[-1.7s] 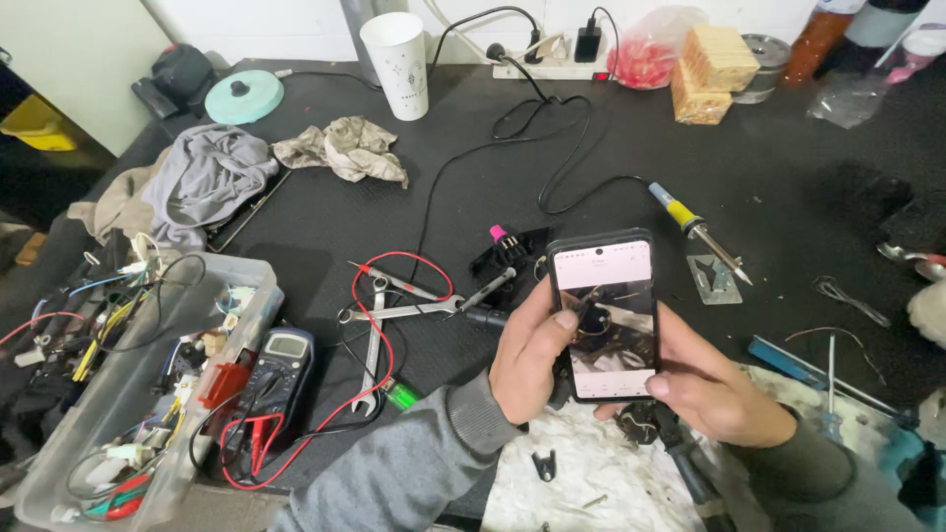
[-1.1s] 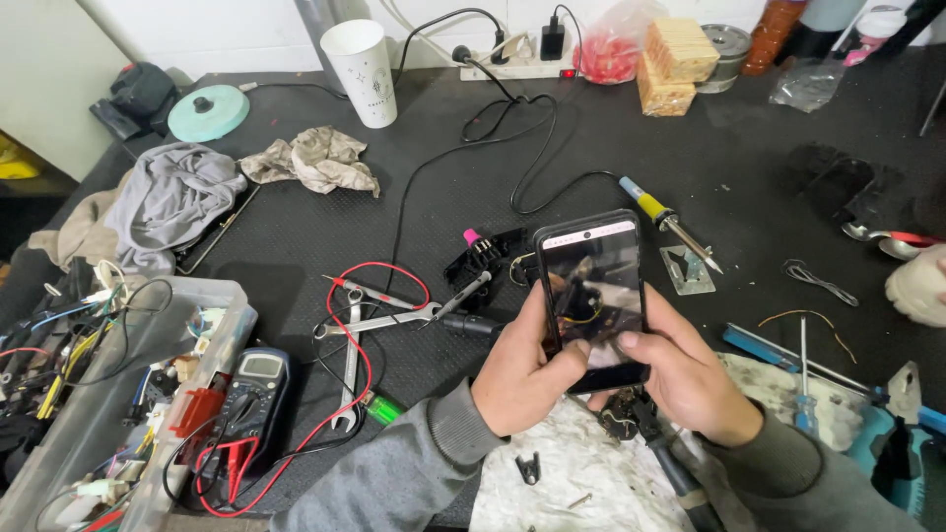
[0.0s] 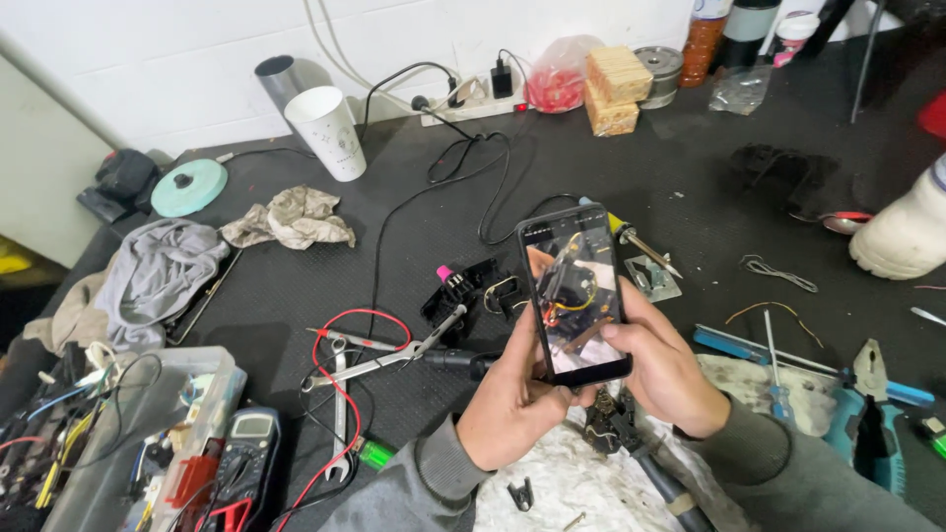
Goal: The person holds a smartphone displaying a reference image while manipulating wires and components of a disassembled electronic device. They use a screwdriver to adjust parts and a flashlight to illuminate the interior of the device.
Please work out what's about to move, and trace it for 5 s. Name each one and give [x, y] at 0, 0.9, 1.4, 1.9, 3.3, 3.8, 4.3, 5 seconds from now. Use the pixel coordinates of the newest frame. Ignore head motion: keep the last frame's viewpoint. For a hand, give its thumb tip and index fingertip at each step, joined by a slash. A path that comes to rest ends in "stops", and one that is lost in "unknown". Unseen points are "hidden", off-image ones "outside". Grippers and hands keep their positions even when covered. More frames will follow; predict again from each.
black smartphone: [575, 296] [571, 296] [587, 287] [592, 281] [609, 279] [604, 272] [588, 273] [581, 276]
left hand: [558, 401]/[548, 289] [547, 402]/[539, 287] [519, 373]/[520, 419] [540, 416]/[527, 447] [474, 402]/[481, 386] [475, 403]/[459, 399] [491, 404]/[472, 390] [475, 399]/[500, 366]
right hand: [613, 335]/[585, 276] [609, 332]/[570, 273] [630, 311]/[588, 265] [636, 302]/[591, 258] [640, 292]/[599, 265] [636, 289]/[597, 256] [613, 283]/[577, 254] [613, 294]/[580, 263]

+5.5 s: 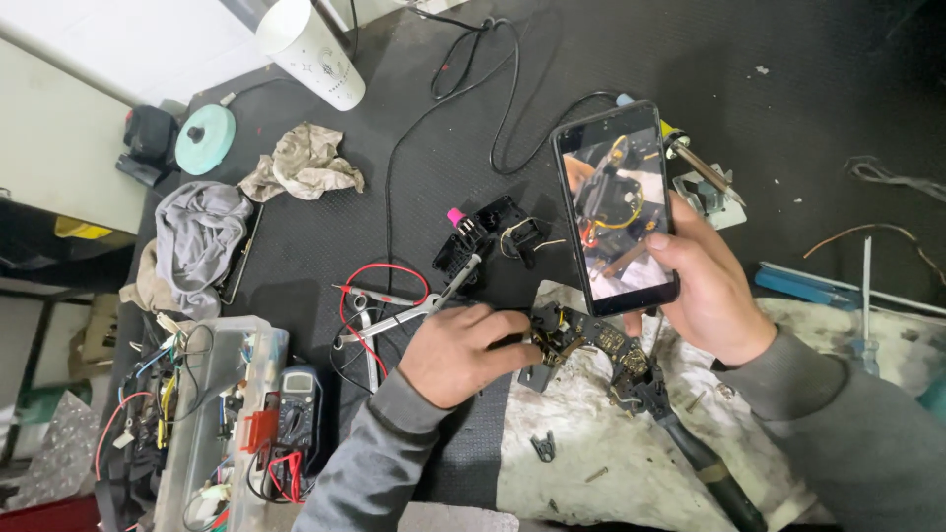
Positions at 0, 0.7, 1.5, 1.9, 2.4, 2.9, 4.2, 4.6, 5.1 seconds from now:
black smartphone: [618, 208] [613, 210] [604, 209] [593, 225] [593, 228] [594, 227] [598, 228] [597, 227] [601, 212]
left hand: [508, 361]/[533, 352] [520, 347]/[539, 335] [531, 346]/[535, 334] [524, 343]/[535, 336] [518, 345]/[540, 333] [518, 339]/[522, 330] [557, 350]/[515, 342] [528, 342]/[517, 341] [494, 326]/[493, 307]
right hand: [657, 238]/[618, 187] [654, 238]/[620, 191] [654, 228]/[607, 185] [637, 240]/[589, 199] [640, 246]/[595, 209] [639, 245]/[597, 204] [641, 249]/[604, 207] [641, 250]/[605, 205] [693, 214]/[591, 173]

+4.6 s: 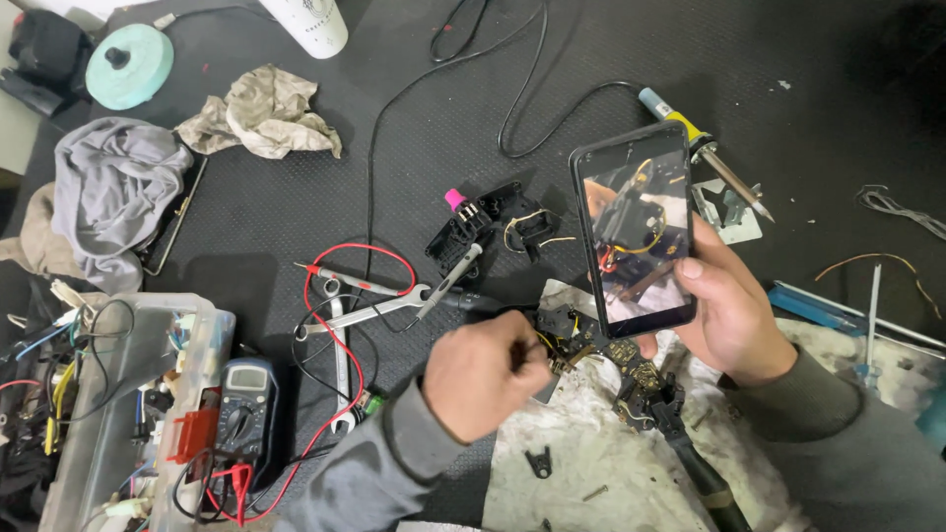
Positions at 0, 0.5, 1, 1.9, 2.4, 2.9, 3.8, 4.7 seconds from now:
black smartphone: [636, 231] [679, 213] [820, 168] [820, 104] [800, 112] stops
black stalk switch assembly with yellow wires: [606, 347] [606, 347] [606, 347] [606, 347] [606, 347] [573, 343] [584, 348] [581, 344]
left hand: [538, 350]/[525, 348] [505, 331]/[508, 309] [496, 350]/[512, 309] [516, 337]/[541, 300] [530, 332]/[529, 313] [521, 335]/[517, 320] [526, 347]/[533, 329] [517, 354]/[540, 334]
right hand: [684, 262]/[637, 206] [792, 230]/[643, 169] outside/[777, 57] [832, 106]/[871, 62] [633, 330]/[657, 318] [556, 349]/[559, 332] [570, 354]/[573, 338] [574, 357]/[569, 339]

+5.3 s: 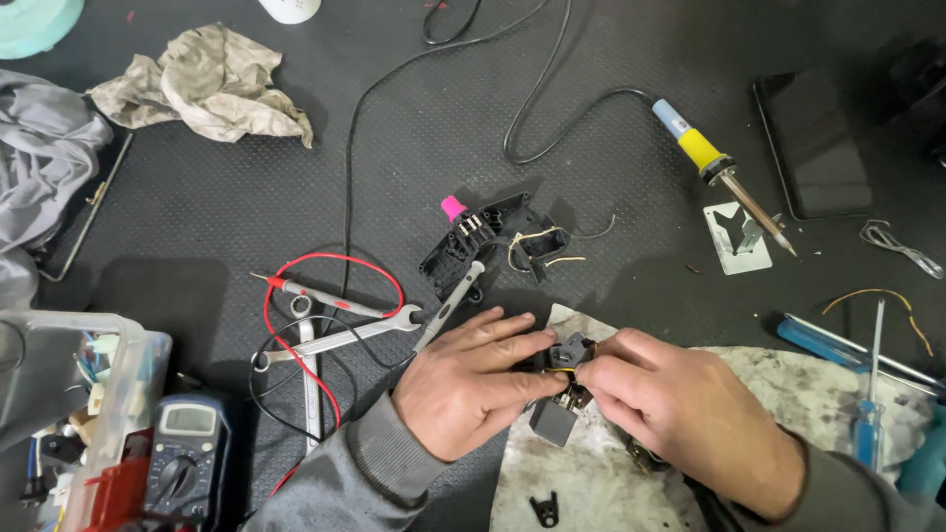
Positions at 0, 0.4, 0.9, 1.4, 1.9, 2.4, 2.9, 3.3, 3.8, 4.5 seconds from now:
left hand: [525, 404]/[561, 376] [525, 406]/[562, 385] [524, 407]/[556, 386] [525, 406]/[553, 384] [520, 405]/[558, 381] [522, 402]/[561, 382] [517, 399]/[528, 368] [516, 430]/[543, 369] [535, 414]/[532, 382] [544, 390]/[545, 360]
right hand: [597, 406]/[584, 377] [600, 415]/[576, 381] [595, 414]/[571, 383] [597, 406]/[589, 379] [607, 423]/[594, 384] [609, 415]/[593, 383] [598, 416]/[593, 393] [589, 393]/[569, 368] [591, 393]/[576, 370] [583, 402]/[580, 380]

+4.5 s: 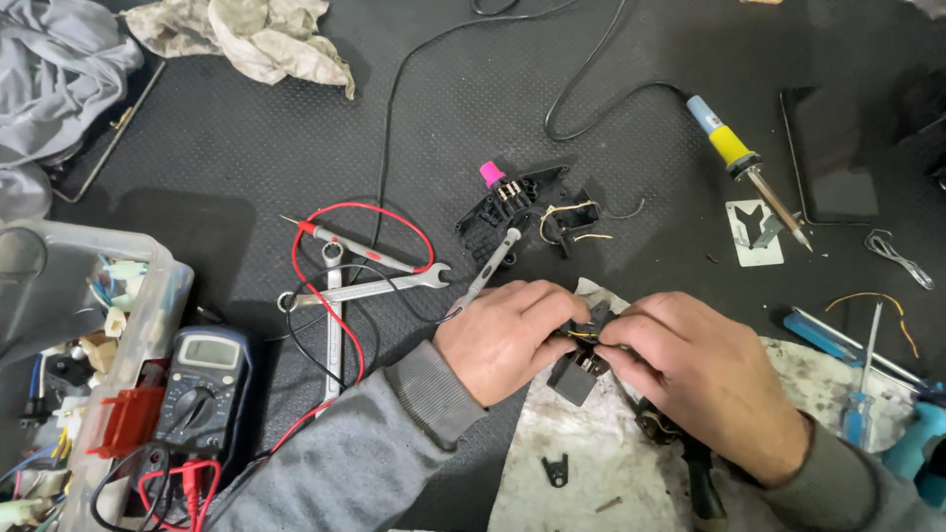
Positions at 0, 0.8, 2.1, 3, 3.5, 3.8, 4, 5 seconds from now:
black stalk switch assembly with yellow wires: [597, 352] [596, 355] [617, 348] [613, 345] [612, 346] [610, 345] [614, 344] [626, 358]
left hand: [572, 347]/[579, 317] [576, 343]/[577, 318] [558, 373]/[598, 330] [555, 375]/[602, 328] [552, 387]/[595, 325] [550, 395]/[593, 322] [550, 391]/[592, 331] [604, 427]/[597, 340]
right hand: [608, 361]/[609, 340] [599, 342]/[610, 326] [613, 330]/[619, 310] [612, 335]/[622, 318] [608, 327]/[610, 303] [607, 325]/[610, 305] [611, 328]/[621, 309] [625, 334]/[632, 315]

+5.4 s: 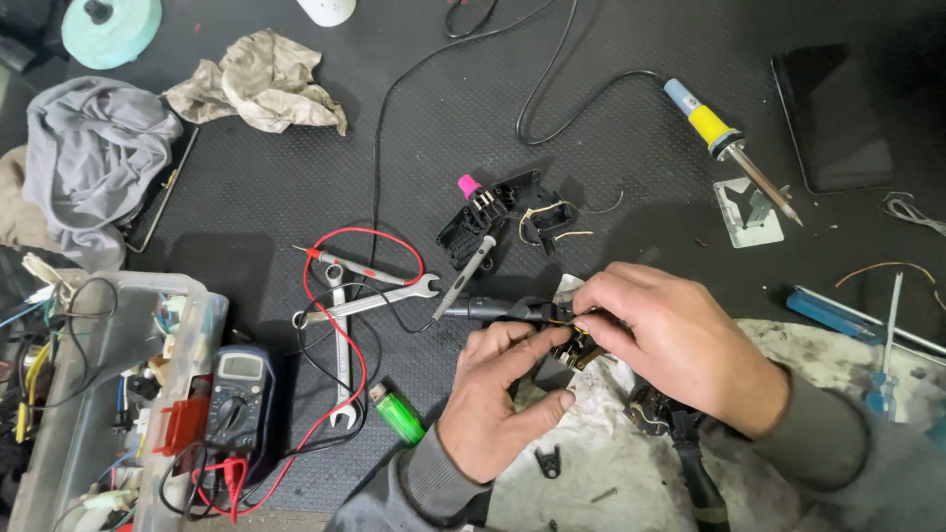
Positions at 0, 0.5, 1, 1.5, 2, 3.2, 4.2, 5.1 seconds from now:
left hand: [565, 403]/[561, 333] [572, 405]/[559, 331] [569, 403]/[561, 330] [572, 409]/[562, 330] [564, 396]/[558, 333] [567, 395]/[563, 334] [550, 331]/[556, 301] [554, 334]/[545, 311]
right hand: [583, 329]/[586, 308] [582, 329]/[583, 307] [586, 329]/[589, 309] [586, 328]/[586, 306] [586, 333]/[569, 312] [600, 354]/[585, 332] [605, 349]/[586, 327] [598, 345]/[590, 322]

